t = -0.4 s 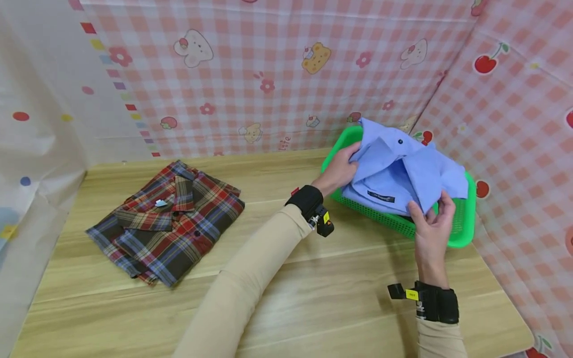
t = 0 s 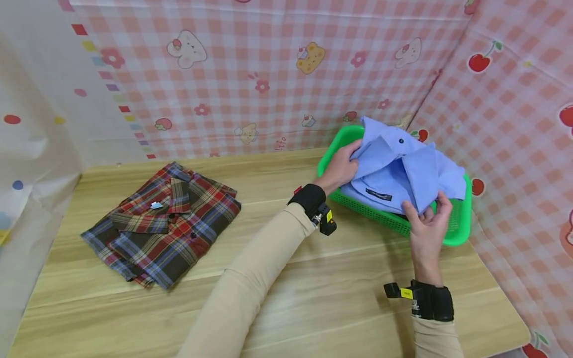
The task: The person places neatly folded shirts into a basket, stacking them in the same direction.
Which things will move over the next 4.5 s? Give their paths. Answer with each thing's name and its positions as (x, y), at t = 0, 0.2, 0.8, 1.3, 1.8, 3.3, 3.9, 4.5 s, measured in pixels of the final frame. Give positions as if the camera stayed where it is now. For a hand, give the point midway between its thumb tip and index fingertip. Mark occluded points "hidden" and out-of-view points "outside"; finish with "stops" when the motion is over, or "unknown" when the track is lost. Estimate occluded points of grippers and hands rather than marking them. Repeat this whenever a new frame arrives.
light blue folded shirt: (402, 169) (402, 171) (399, 178) (397, 182) (395, 183) (390, 186) stops
left hand: (355, 149) (356, 151) (358, 155) (343, 160) (345, 170) (333, 209) (316, 226) (291, 228)
right hand: (413, 194) (413, 194) (411, 195) (411, 197) (409, 203) (384, 208) (367, 209) (348, 210)

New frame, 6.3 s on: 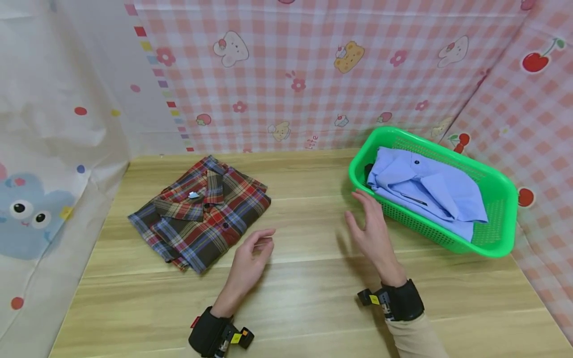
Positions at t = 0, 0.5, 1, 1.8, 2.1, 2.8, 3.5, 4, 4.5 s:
left hand: (273, 234) (265, 237) (256, 239) (239, 243) (235, 242) (221, 245) (195, 247) (176, 254) (167, 255)
right hand: (346, 201) (338, 200) (331, 199) (315, 201) (309, 200) (294, 202) (284, 203) (274, 203) (268, 198)

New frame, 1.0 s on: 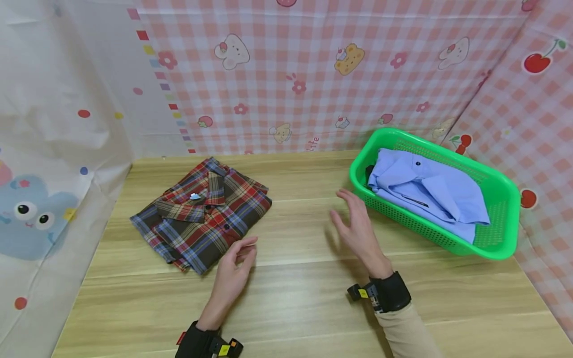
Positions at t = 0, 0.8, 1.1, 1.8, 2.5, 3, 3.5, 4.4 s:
left hand: (257, 240) (240, 244) (236, 244) (222, 247) (197, 248) (177, 255) (169, 256) (174, 252)
right hand: (332, 200) (316, 202) (310, 202) (295, 204) (285, 204) (275, 205) (269, 199) (264, 197)

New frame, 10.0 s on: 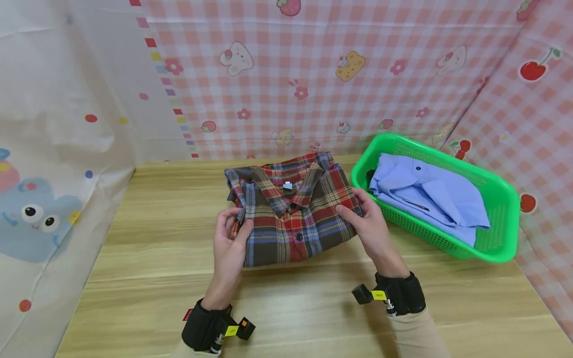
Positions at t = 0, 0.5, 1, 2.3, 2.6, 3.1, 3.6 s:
red and gray plaid folded shirt: (292, 210) (307, 202) (322, 198) (325, 195) (335, 191) stops
left hand: (247, 214) (261, 202) (274, 195) (274, 193) (283, 189) stops
right hand: (335, 197) (351, 193) (364, 191) (364, 191) (374, 191) stops

